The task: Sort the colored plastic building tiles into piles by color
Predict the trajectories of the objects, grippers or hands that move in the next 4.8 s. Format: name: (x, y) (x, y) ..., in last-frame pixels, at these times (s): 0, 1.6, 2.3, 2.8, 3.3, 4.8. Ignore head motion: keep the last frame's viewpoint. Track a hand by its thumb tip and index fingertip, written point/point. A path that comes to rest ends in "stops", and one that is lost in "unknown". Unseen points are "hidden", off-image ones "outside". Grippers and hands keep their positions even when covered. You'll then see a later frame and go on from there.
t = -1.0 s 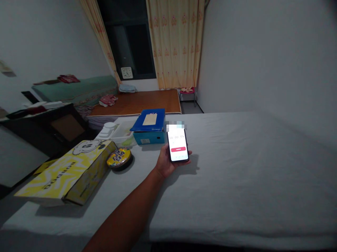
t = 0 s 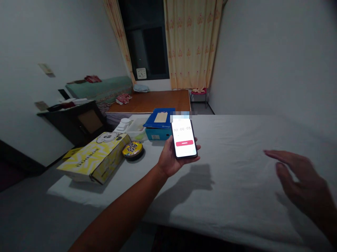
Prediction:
black smartphone: (184, 137) outside hidden hidden hidden hidden
round yellow and black tin: (133, 150) (133, 150) (133, 150) (133, 150) (133, 150) (143, 160)
left hand: (174, 136)/(189, 133) outside unknown

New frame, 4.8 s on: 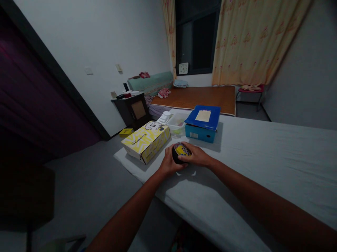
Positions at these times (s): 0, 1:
round yellow and black tin: (181, 153) (249, 130)
left hand: (186, 165)/(176, 145) (188, 126)/(191, 117)
right hand: (179, 158)/(179, 143) (238, 125)/(249, 119)

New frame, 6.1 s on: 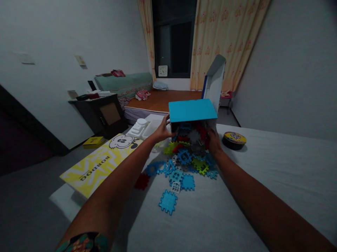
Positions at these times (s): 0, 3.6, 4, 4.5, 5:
blue shoebox: (194, 115) (230, 130) (228, 142) (232, 147) (243, 149)
pile of colored plastic building tiles: (183, 160) (194, 197) stops
left hand: (179, 134)/(173, 112) (204, 137)/(185, 118) (209, 140)/(199, 137) unknown
right hand: (209, 127)/(205, 122) (293, 120)/(298, 96) (238, 161)/(223, 145) (223, 180)/(213, 156) (271, 131)/(247, 132)

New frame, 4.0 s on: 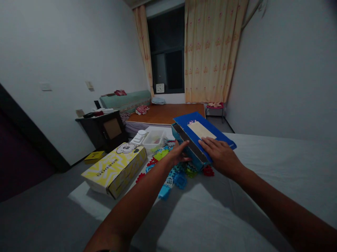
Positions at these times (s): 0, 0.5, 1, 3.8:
blue shoebox: (200, 140) (200, 141) (211, 144) (224, 143)
right hand: (209, 153)/(198, 143) (199, 166)/(192, 150) (227, 131)/(218, 134) (121, 203)/(116, 174)

